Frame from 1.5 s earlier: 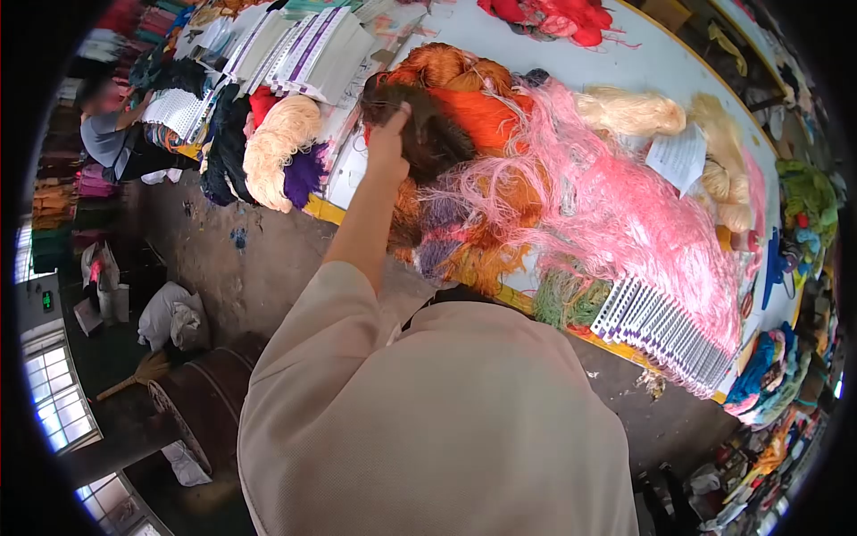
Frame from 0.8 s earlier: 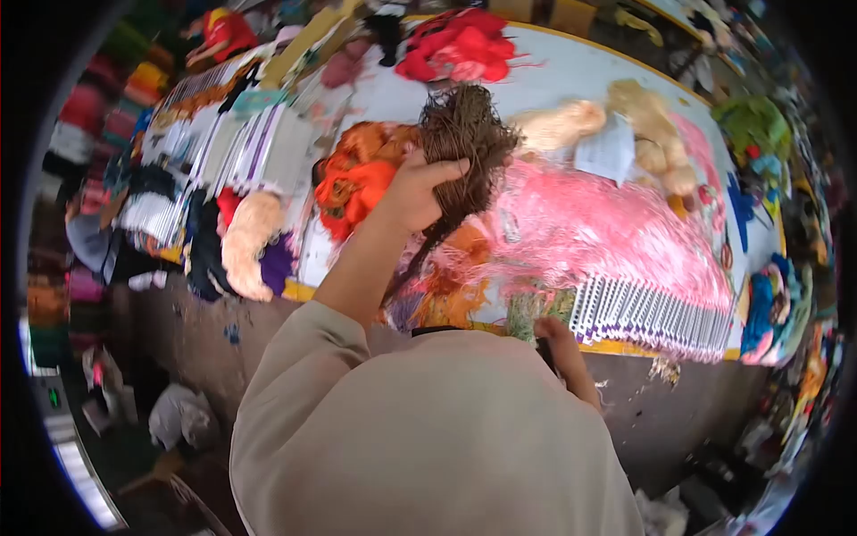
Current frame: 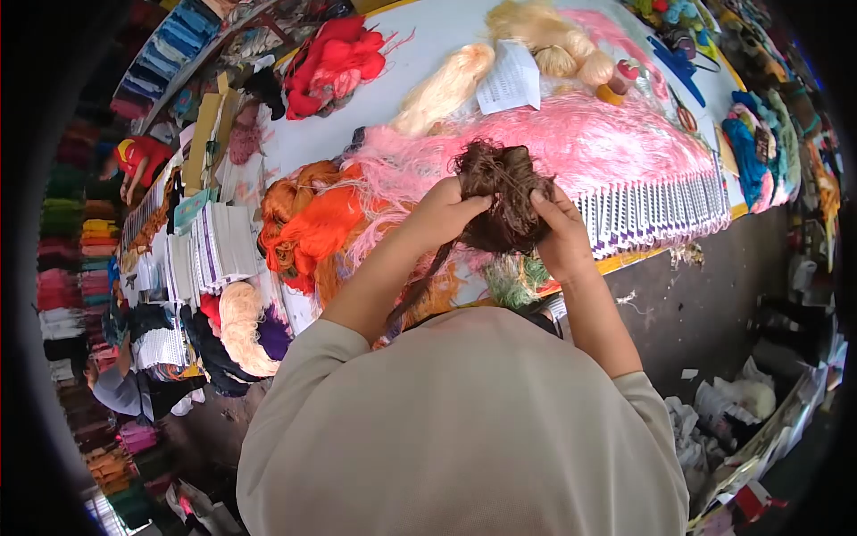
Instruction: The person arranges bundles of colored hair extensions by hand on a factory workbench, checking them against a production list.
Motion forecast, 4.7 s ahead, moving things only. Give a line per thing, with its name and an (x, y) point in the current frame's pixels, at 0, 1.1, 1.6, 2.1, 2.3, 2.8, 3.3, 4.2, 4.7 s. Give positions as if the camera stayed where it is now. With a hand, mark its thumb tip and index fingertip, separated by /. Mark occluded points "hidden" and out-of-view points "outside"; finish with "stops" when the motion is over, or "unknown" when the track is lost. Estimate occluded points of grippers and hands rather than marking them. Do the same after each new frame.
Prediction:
olive-brown hair bundle: (502, 198) (372, 214) (358, 214) stops
dark brown hair bundle: hidden (389, 247) (354, 244) stops
printed production list: (509, 79) (509, 79) (507, 79) (524, 124) (520, 201) (525, 230) (508, 209) (506, 209) (508, 218)
left hand: (491, 203)/(505, 185) (298, 203)/(294, 197) (415, 227)/(410, 205) (476, 200)/(481, 193) (489, 208)/(500, 209) (480, 246)/(485, 249) (479, 249)/(485, 250) (477, 244)/(483, 248) (472, 239)/(481, 244)
right hand: (534, 196)/(524, 181) (531, 218)/(529, 214) (526, 100)/(523, 105) (561, 150)/(561, 155) (558, 240)/(556, 248) (579, 256)/(576, 262) (525, 91)/(504, 92) (492, 103)/(477, 107) (527, 215)/(516, 220)

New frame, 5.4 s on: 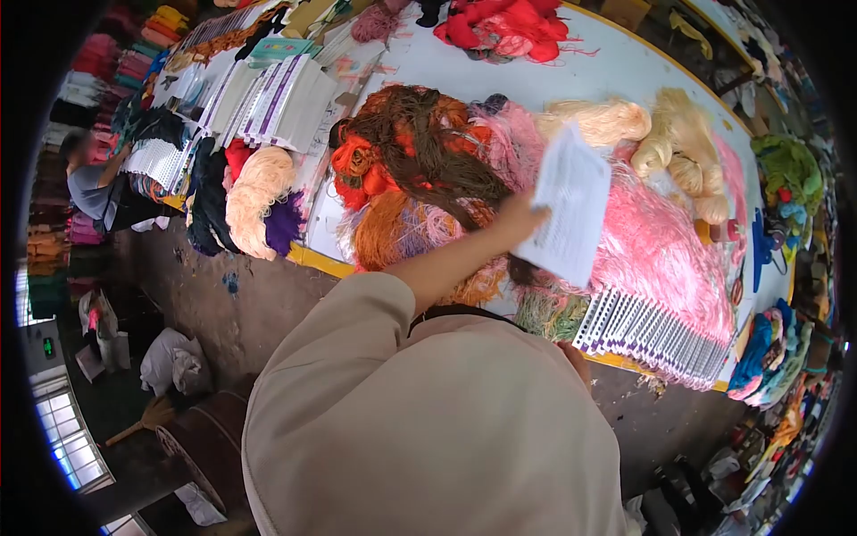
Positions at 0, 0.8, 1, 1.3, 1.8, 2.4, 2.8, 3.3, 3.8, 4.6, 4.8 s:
dark brown hair bundle: (422, 190) (430, 195) (430, 195) (346, 177) (496, 220) (604, 278) (604, 259) (578, 271) (590, 280) (584, 275) (586, 289)
printed production list: (566, 205) (526, 147) stops
left hand: (548, 214)/(546, 201) (394, 145)/(376, 146) (393, 150)/(381, 150) (268, 144)/(276, 130) (515, 207)/(518, 218) (608, 278)/(623, 257) (612, 267)/(609, 267) (604, 271)/(616, 284) (607, 276)/(606, 287) (592, 264)/(594, 259) (593, 238)/(597, 233)
right hand: (568, 345)/(558, 345) (566, 338)/(563, 336) (567, 336)/(563, 335) (567, 335)/(560, 335) (587, 298)/(594, 274) (654, 303)/(649, 300) (668, 289)/(666, 281) (677, 274)/(690, 263) (631, 287)/(627, 289) (639, 295)/(646, 287) (650, 298)/(656, 292)

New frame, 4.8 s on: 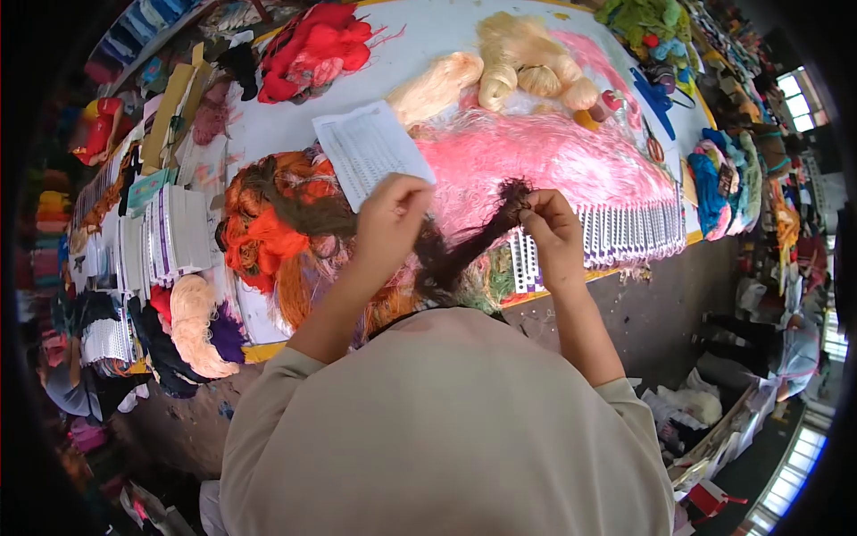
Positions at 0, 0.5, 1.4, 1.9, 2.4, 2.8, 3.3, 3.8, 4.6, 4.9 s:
dark brown hair bundle: (479, 241) (492, 233) (481, 232) (487, 232) (487, 224) (498, 223) (481, 236) stops
left hand: (429, 200)/(431, 194) (489, 237)/(493, 213) (477, 228)/(486, 213) (484, 227)/(484, 210) (484, 220)/(482, 204) (475, 218)/(477, 205) (475, 220)/(477, 204) (455, 197)/(454, 187) (477, 205)/(479, 181) (480, 206)/(482, 188)
right hand: (523, 214)/(525, 206) (514, 223)/(514, 217) (500, 232)/(503, 227) (516, 220)/(510, 216) (475, 238)/(489, 217) (522, 215)/(498, 198) (485, 233)/(471, 234) (507, 215)/(512, 200) (507, 213)/(516, 208) (509, 218)/(515, 214)

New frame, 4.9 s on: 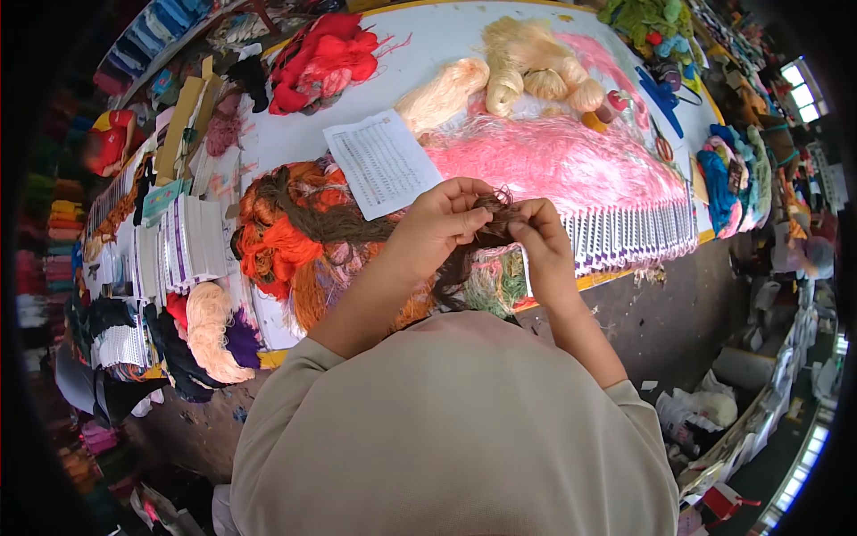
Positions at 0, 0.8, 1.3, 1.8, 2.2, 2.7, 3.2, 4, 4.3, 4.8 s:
dark brown hair bundle: (482, 236) (478, 241) (476, 244) (494, 227) (494, 229) (478, 244) (564, 178) (658, 73) (710, 161) (683, 142)
left hand: (485, 210)/(488, 193) (484, 222)/(484, 197) (483, 209)/(484, 191) (477, 209)/(475, 194) (481, 216)/(481, 195) (511, 206)/(518, 183) (522, 165)/(544, 155) (671, 39)/(648, 43) (734, 131)/(713, 116) (614, 159)/(590, 143)
right hand: (514, 222)/(520, 217) (505, 236)/(507, 215) (502, 228)/(507, 210) (530, 215)/(534, 181) (529, 223)/(529, 204) (516, 235)/(520, 192) (591, 218)/(595, 209) (688, 208)/(692, 200) (710, 195)/(701, 154) (740, 146)/(732, 153)

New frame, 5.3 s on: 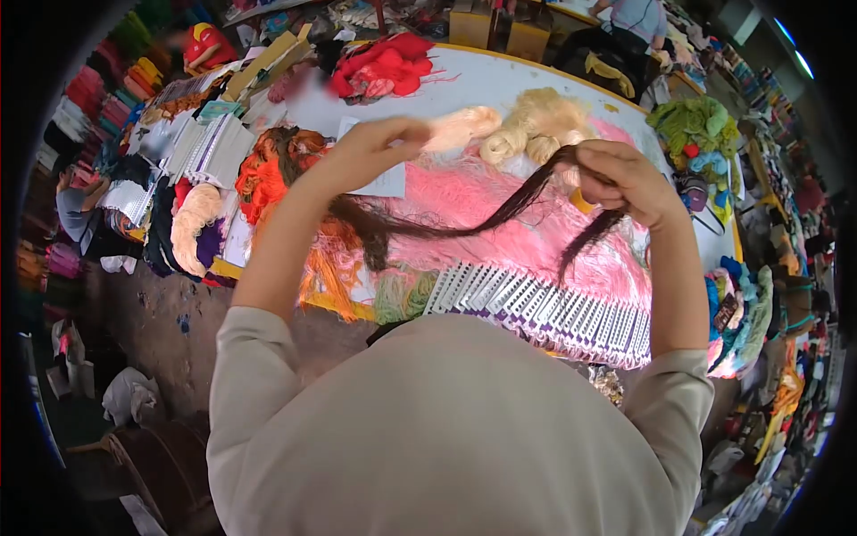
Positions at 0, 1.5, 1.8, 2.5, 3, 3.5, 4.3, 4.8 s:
dark brown hair bundle: (513, 208) (535, 76) (556, 75) (363, 80) (320, 140) (472, 226) (442, 162) (381, 87)
left hand: (416, 162)/(425, 133) (405, 3)/(415, 9) outside (327, 13)/(321, 8) (298, 92)/(282, 104) (499, 243)/(512, 258) (420, 131)/(427, 151) (313, 28)/(319, 53)
right hand: (587, 155)/(569, 168) (695, 231)/(686, 219) (705, 255)/(699, 238) (695, 285)/(693, 283) (686, 296)/(687, 297) (540, 283)/(538, 271) (524, 291)/(524, 262) (476, 203)/(463, 186)

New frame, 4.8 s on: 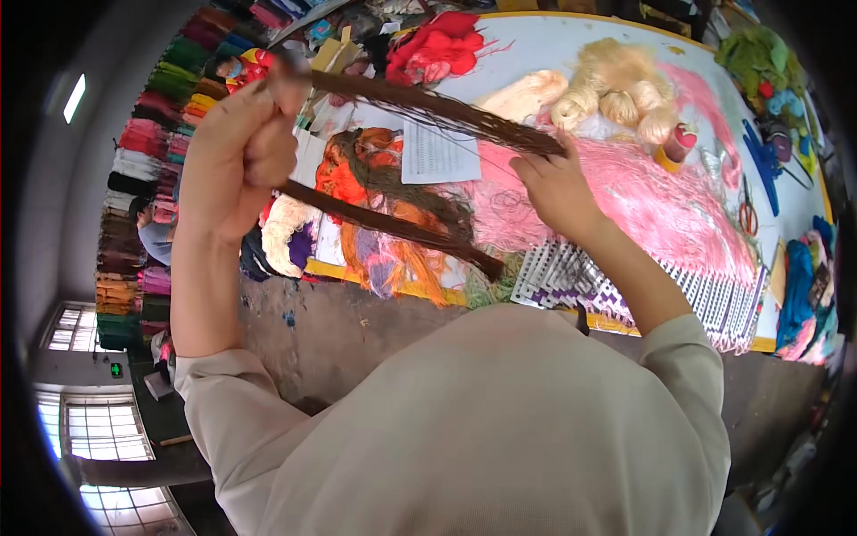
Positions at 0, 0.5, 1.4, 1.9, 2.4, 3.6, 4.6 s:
dark brown hair bundle: (382, 94) (402, 46) (318, 71) (285, 125) (354, 135) (288, 196) (491, 200)
left hand: (267, 80)/(283, 99) outside unknown
right hand: (535, 183)/(518, 167) (558, 208)/(554, 173) (630, 208)/(636, 205) (743, 232)/(744, 227) (685, 53)/(661, 43) (641, 258)/(645, 255) (506, 174)/(507, 172)

